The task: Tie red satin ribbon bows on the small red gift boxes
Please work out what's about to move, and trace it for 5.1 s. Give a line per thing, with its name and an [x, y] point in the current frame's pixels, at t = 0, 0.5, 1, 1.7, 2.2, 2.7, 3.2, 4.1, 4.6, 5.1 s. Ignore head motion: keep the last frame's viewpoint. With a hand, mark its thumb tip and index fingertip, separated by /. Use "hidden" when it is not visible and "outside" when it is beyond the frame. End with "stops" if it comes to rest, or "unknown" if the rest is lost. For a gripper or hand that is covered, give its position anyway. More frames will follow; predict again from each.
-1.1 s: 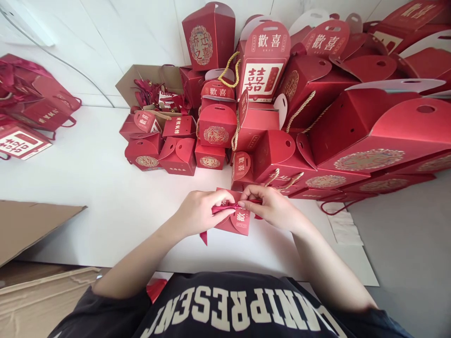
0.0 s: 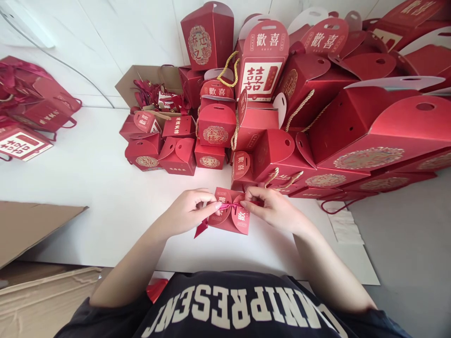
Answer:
left hand: [221, 203]/[213, 217] [206, 208]/[208, 216] [221, 209]/[212, 217] [219, 202]/[207, 214] [209, 214]/[199, 221] [221, 207]/[218, 212] [231, 207]/[232, 202] [230, 210]/[230, 203] [231, 210]/[227, 209] [230, 207]/[226, 203]
right hand: [244, 203]/[253, 209] [248, 204]/[262, 209] [245, 201]/[257, 211] [248, 207]/[262, 221] [246, 202]/[262, 210] [244, 200]/[258, 209] [253, 212]/[248, 215] [253, 212]/[252, 215] [232, 207]/[222, 202] [232, 199]/[233, 197]

